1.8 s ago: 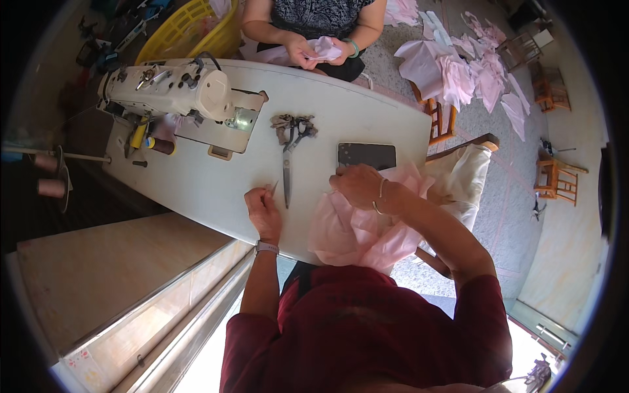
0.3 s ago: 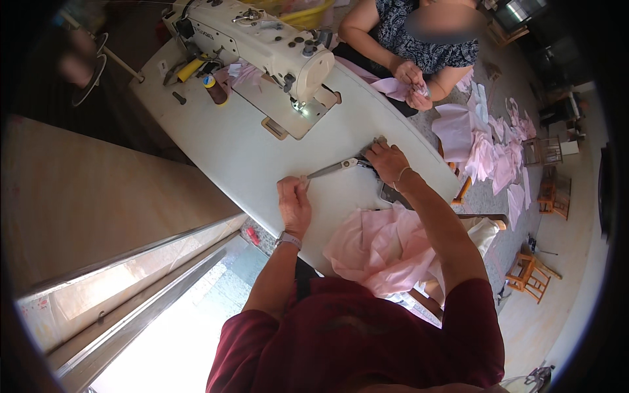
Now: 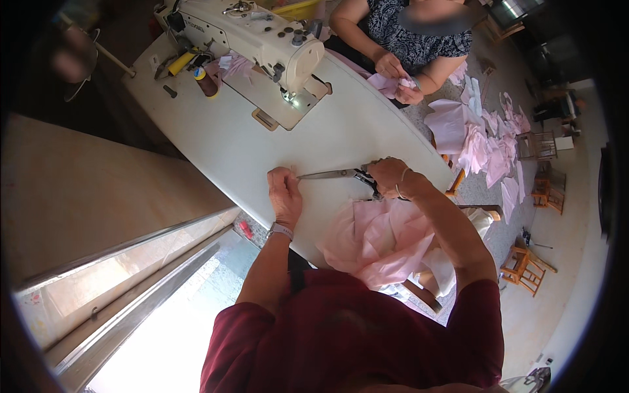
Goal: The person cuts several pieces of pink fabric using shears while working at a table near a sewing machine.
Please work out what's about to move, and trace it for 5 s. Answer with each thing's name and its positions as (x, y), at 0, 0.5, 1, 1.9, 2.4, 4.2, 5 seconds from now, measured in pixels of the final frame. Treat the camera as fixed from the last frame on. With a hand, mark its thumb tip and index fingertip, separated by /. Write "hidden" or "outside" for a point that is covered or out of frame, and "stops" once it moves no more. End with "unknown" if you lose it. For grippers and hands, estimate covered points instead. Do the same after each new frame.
large metal shears with wrapped black handles: (349, 173) (362, 203) (348, 225) (352, 223) (357, 218) (349, 210) (376, 181)
small pink fabric scrap: (294, 174) (285, 171) (317, 198) (325, 195) (330, 191) (305, 199) hidden
left hand: (291, 176)/(291, 173) (284, 172)/(285, 174) (311, 200)/(316, 198) (320, 193)/(324, 193) (322, 191)/(328, 191) (305, 204)/(307, 204) (355, 220)/(358, 209)
right hand: (382, 184)/(378, 178) (371, 244)/(383, 234) (359, 261)/(362, 248) (366, 252)/(365, 245) (373, 251)/(373, 246) (362, 250)/(367, 237) (375, 221)/(384, 214)

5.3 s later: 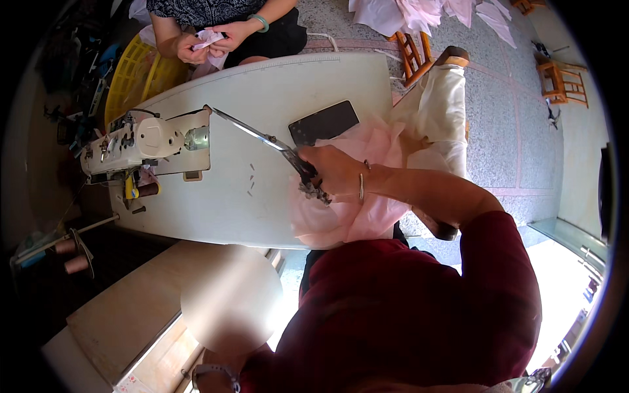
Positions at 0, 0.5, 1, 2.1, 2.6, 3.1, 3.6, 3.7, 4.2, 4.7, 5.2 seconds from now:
large metal shears with wrapped black handles: (278, 145) (281, 148) (277, 153) (278, 164) (279, 166) (278, 166) (278, 166) (279, 166) (280, 167) (280, 160) (280, 154)
left hand: (225, 365)/(235, 373) (230, 383)/(242, 391) (239, 388)/outside outside (246, 392)/outside (250, 389)/(246, 389) (249, 388)/(242, 388) (247, 389)/(241, 386) (249, 392)/(239, 389) outside/(216, 392) (286, 181)/(256, 160)
right hand: (313, 182)/(311, 170) (311, 183)/(310, 170) (313, 187)/(308, 175) (314, 191)/(309, 182) (317, 193)/(311, 184) (309, 198)/(311, 185) (306, 201)/(311, 186) (308, 200)/(311, 187) (316, 197)/(313, 184) (314, 193)/(312, 181) (320, 189)/(317, 176)

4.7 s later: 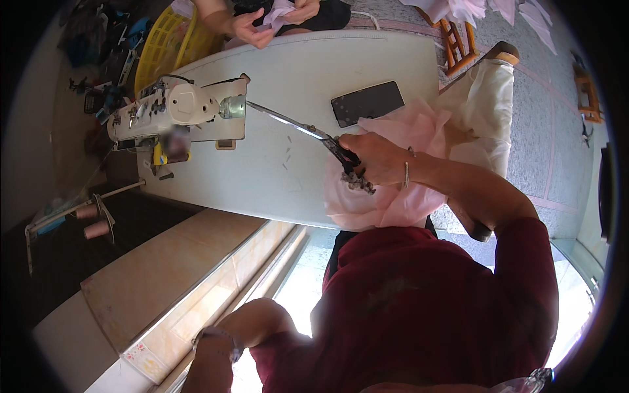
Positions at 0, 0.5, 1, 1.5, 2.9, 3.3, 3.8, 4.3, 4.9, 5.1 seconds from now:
large metal shears with wrapped black handles: (320, 135) (321, 129) (326, 131) (325, 130) (332, 110) (334, 106) (336, 104) (335, 107) (332, 112) (330, 114)
left hand: (239, 384)/(231, 376) (323, 157)/(293, 133) (331, 204)/(303, 182) (302, 216)/(290, 203) (333, 178)/(341, 175) (343, 184)/(340, 175) (344, 181)/(344, 172) (337, 182)/(338, 180) (332, 190)/(335, 190) (329, 186)/(332, 186)
right hand: (353, 173)/(352, 159) (359, 169)/(358, 155) (357, 167)/(356, 156) (358, 169)/(358, 155) (372, 154)/(360, 140) (366, 153)/(360, 140) (361, 150)/(362, 138) (363, 151)/(361, 138) (370, 151)/(359, 139) (362, 151)/(361, 139)

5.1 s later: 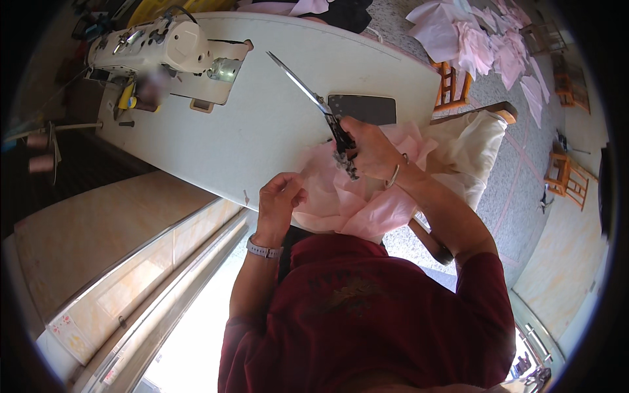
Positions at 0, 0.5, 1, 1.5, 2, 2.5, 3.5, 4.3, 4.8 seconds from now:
large metal shears with wrapped black handles: (324, 108) (305, 177) (306, 179) (307, 176) (305, 175) (304, 177) (306, 173) (295, 212) (298, 166)
small pink fabric scrap: (298, 180) (255, 161) (244, 158) (245, 160) (252, 159) (249, 164) (242, 172) (222, 223) (220, 202)
left hand: (298, 180)/(301, 180) (250, 166)/(255, 164) (240, 163)/(248, 160) (245, 163)/(247, 162) (245, 165)/(247, 164) (244, 170)/(245, 168) (242, 174)/(245, 167) (236, 227)/(234, 227) (222, 212)/(224, 207)
right hand: (344, 153)/(347, 142) (335, 206)/(339, 197) (333, 208)/(348, 198) (342, 209)/(340, 197) (349, 205)/(339, 194) (343, 201)/(345, 190) (340, 197)/(342, 182) (338, 220)/(335, 211) (335, 195)/(334, 180)

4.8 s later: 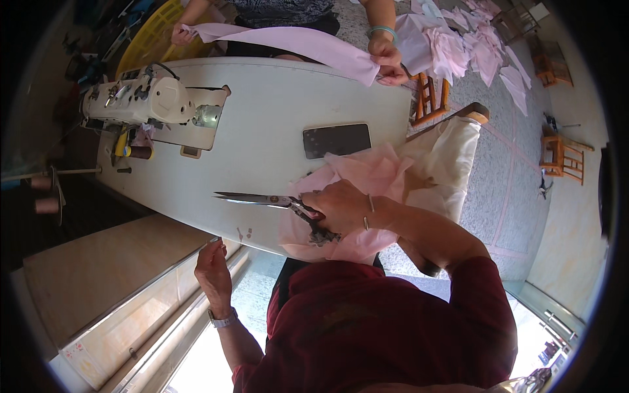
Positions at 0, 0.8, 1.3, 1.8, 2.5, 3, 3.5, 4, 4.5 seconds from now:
large metal shears with wrapped black handles: (282, 201) (285, 171) (285, 167) (284, 177) (286, 183) stops
small pink fabric scrap: (215, 240) (269, 207) (304, 214) (307, 215) (309, 218) stops
left hand: (218, 249)/(220, 244) (267, 221)/(267, 209) (301, 222)/(301, 211) (306, 223)/(303, 210) (305, 225)/(304, 216) stops
right hand: (320, 224)/(318, 210) (315, 207)/(315, 190) (310, 215)/(313, 191) (313, 216)/(313, 194) (315, 224)/(314, 202) (319, 220)/(313, 199) stops

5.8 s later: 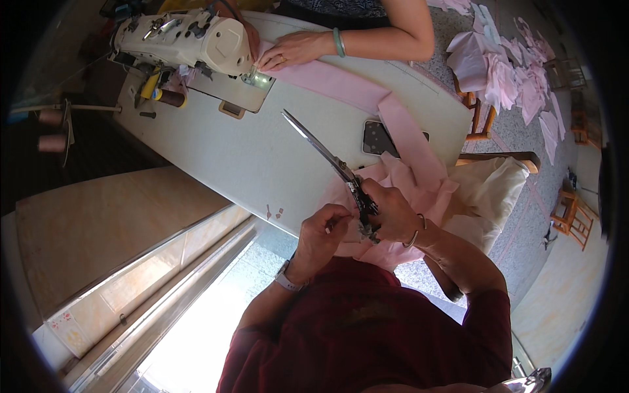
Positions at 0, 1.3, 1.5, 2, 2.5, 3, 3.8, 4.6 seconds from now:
large metal shears with wrapped black handles: (342, 169) (344, 168) (345, 168) (343, 170) (343, 170) (343, 171) (337, 173) (352, 150)
small pink fabric scrap: (351, 216) (352, 215) (352, 215) (352, 216) (352, 216) (353, 217) (344, 215) (337, 204)
left hand: (347, 221)/(347, 216) (348, 217)/(349, 214) (348, 216)/(349, 213) (348, 218)/(349, 216) (348, 218)/(348, 216) (348, 218)/(348, 215) (343, 220)/(345, 214) (335, 207)/(338, 204)
right hand: (356, 218)/(367, 198) (359, 214)/(368, 198) (358, 216)/(368, 196) (358, 217)/(367, 196) (357, 217)/(367, 196) (358, 217)/(367, 198) (357, 217)/(366, 200) (364, 203)/(374, 187)

